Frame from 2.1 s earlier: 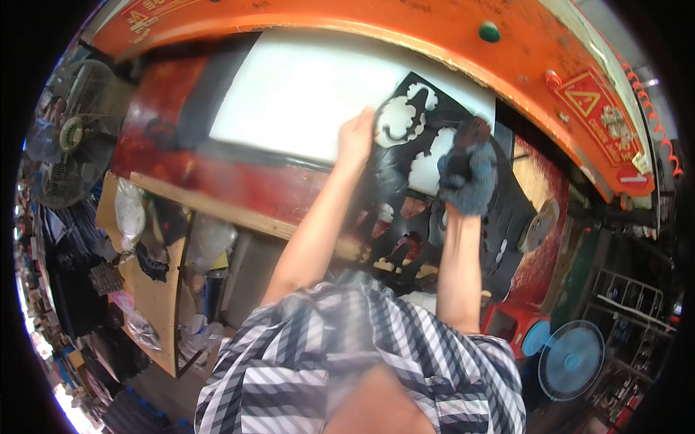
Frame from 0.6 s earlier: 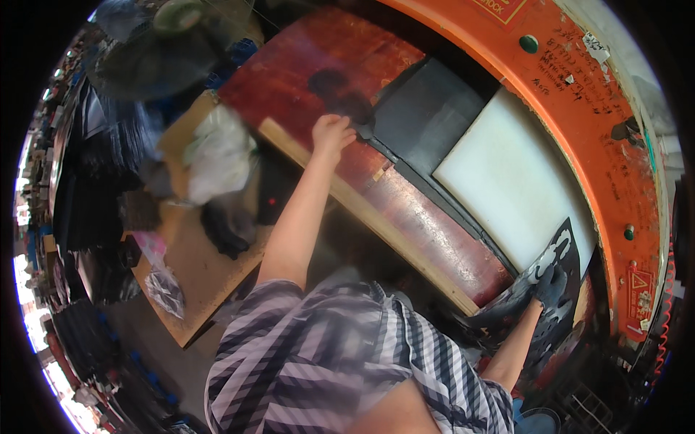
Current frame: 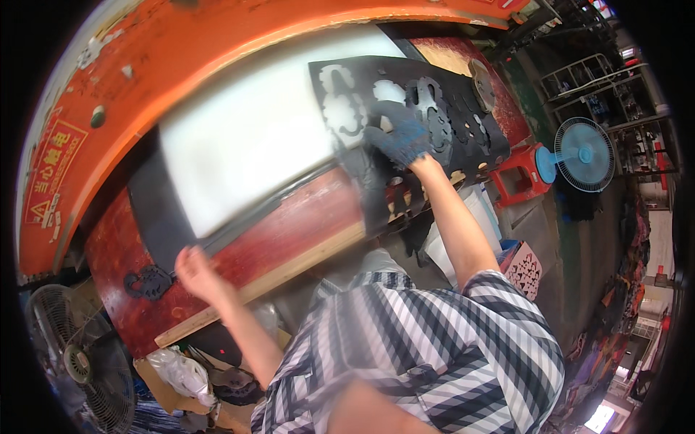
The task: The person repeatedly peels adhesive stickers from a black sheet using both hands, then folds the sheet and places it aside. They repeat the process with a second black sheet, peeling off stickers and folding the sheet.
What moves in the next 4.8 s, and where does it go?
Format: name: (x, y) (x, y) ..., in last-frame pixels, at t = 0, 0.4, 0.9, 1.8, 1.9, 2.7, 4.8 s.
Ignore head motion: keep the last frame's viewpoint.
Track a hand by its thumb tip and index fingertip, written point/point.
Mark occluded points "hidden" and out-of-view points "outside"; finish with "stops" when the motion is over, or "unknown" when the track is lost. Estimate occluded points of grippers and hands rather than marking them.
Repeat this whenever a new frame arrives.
black sheet with many ornate cutouts: (407, 130) (412, 132) (416, 131) (429, 127) (429, 127) (423, 132) (441, 140)
bunch of black ornate cutout pieces: (432, 114) (425, 118) (491, 101) (471, 128) (462, 128) (558, 103) (511, 116)
left hand: (196, 250)/(188, 249) (409, 144)/(400, 138) (408, 136)/(406, 135) (418, 134)/(421, 136) (420, 134)/(424, 136) (408, 138)/(410, 132) (472, 163)/(465, 137)
right hand: (370, 130)/(379, 110) (435, 132)/(435, 131) (493, 99)/(489, 97) (461, 135)/(464, 127) (451, 141)/(455, 133) (565, 107)/(563, 100) (512, 118)/(510, 112)

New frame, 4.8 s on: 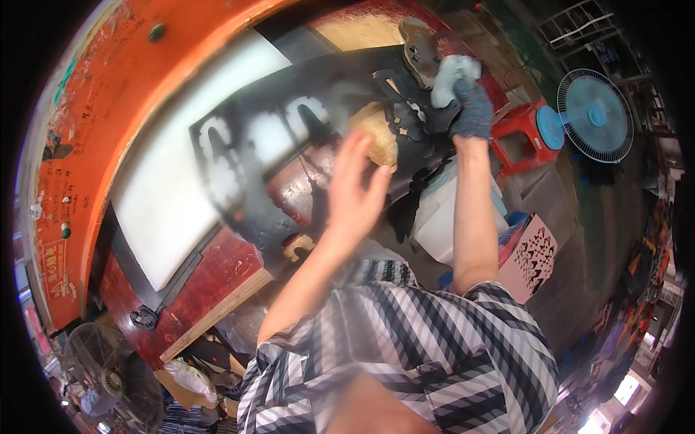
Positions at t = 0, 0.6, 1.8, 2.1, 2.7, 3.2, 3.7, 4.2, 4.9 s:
black sheet with many ornate cutouts: (326, 152) (325, 153) (327, 152) (318, 158) (214, 325) (216, 296) (251, 275) (303, 218) (303, 239)
bunch of black ornate cutout pieces: (454, 79) (413, 116) (491, 61) (452, 55) (163, 324) (148, 329) (142, 346) stops
oval metal cutting die: (419, 49) (419, 49) (419, 49) (419, 49) (419, 49) (419, 49) (419, 49) (399, 92) (408, 103)
left hand: (381, 169)/(364, 135) (379, 118)/(384, 119) (391, 134)/(371, 115) (389, 132)/(360, 98) (155, 316)/(154, 303) (145, 328)/(145, 325) (156, 339)/(149, 334) (247, 292)/(239, 286) (216, 322)/(211, 322)
right hand: (458, 81)/(458, 73) (401, 129)/(409, 115) (497, 46)/(492, 41) (454, 43)/(452, 32) (193, 294)/(176, 285) (224, 242)/(222, 228) (215, 262)/(222, 245) (389, 117)/(423, 90) (406, 137)/(412, 121)

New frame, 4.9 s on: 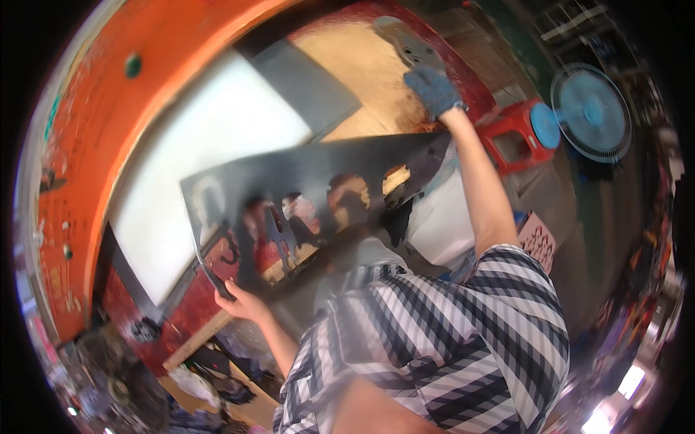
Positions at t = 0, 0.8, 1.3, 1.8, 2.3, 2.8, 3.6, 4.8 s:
black sheet with many ornate cutouts: (315, 201) (351, 226) (493, 193) (559, 258) (543, 272) (551, 267) (554, 274) (515, 264)
oval metal cutting die: (406, 46) (375, 54) stops
left hand: (226, 283)/(221, 285) (269, 255)/(261, 245) (550, 218)/(554, 198) (596, 180)/(594, 173) (608, 199)/(604, 190) (612, 198)/(608, 191) (613, 199)/(609, 194) (469, 264)/(471, 263)
right hand: (407, 82)/(411, 73) (420, 250)/(427, 235) (558, 265)/(567, 253) (646, 319)/(648, 313) (636, 314)/(642, 303) (635, 326)/(639, 303) (626, 328)/(629, 328) (496, 342)/(496, 339)

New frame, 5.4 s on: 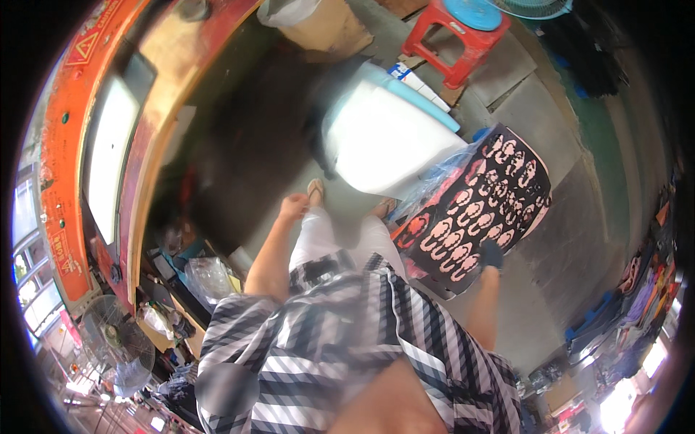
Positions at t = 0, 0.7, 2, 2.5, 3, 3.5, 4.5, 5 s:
black sheet with many ornate cutouts: (480, 212) (363, 244) stops
black sheet with plastic film and large holes: (320, 125) (315, 135) (337, 145) (334, 134) (305, 168) (276, 170) (227, 197) (275, 151)
left hand: (305, 198)/(306, 198) (321, 152)/(309, 149) (311, 177)/(314, 169) (207, 204)/(208, 196) (115, 302)/(113, 300) (113, 289)/(106, 286) (108, 158)/(103, 148) (157, 169)/(168, 153)
right hand: (481, 243)/(481, 245) (411, 305)/(413, 304) (341, 122)/(342, 115) (355, 118)/(355, 102) (281, 154)/(285, 146) (227, 183)/(238, 167) (195, 192)/(198, 186) (236, 164)/(247, 147)

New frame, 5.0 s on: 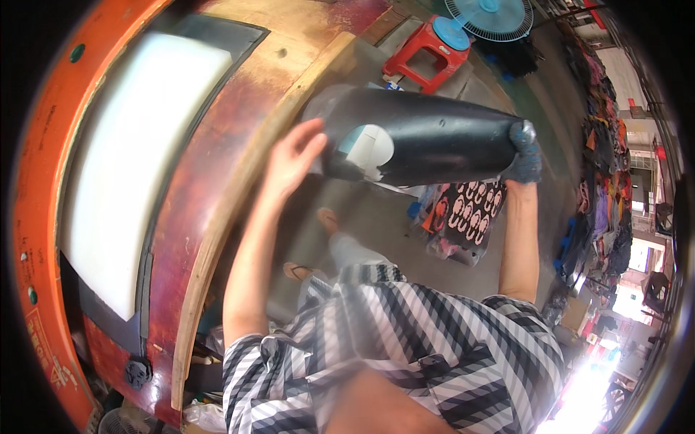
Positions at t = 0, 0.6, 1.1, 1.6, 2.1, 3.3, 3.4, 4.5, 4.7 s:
black sheet with plastic film and large holes: (418, 136) (358, 133) (159, 262) (187, 229) (200, 166) (467, 68) (476, 64) (322, 71) (276, 131)
left hand: (323, 136)/(319, 123) (165, 132)/(214, 72) (168, 352)/(158, 319) (207, 335)/(190, 306) (230, 298)/(225, 267) (525, 129)/(550, 112) (529, 122)/(552, 107) (210, 181)/(203, 132) (214, 215)/(192, 189)

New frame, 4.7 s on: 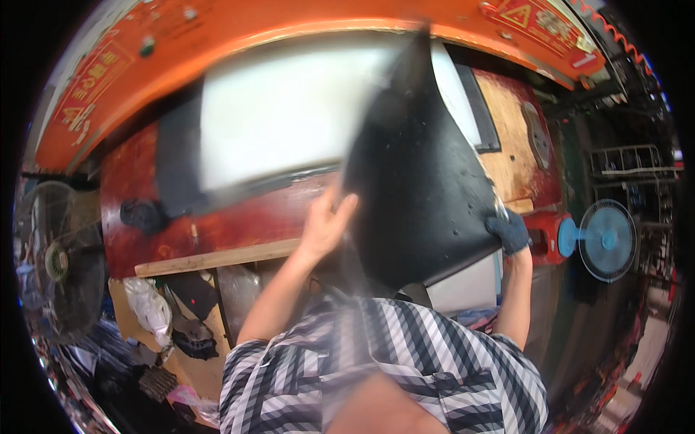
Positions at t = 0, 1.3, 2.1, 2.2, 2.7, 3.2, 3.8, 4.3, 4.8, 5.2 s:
black sheet with plastic film and large holes: (418, 184) (477, 294) (516, 271) (487, 267) (392, 206) (399, 172) (391, 196) (372, 151) (352, 157) (364, 147)
left hand: (351, 200)/(349, 173) (478, 407)/(504, 411) (489, 322)/(510, 320) (452, 234)/(472, 218) (332, 185)/(332, 173) (293, 198)/(281, 179) (341, 294)/(355, 275) (297, 100)/(290, 94) (281, 68)/(274, 64) (296, 161)/(294, 146)
right hand: (490, 220)/(489, 217) (486, 258)/(485, 252) (483, 238)/(482, 232) (482, 235)/(481, 229) (471, 257)/(471, 248) (505, 163)/(497, 146) (492, 231)/(489, 217) (433, 77)/(437, 78) (404, 180)/(406, 182) (421, 122)/(436, 115)

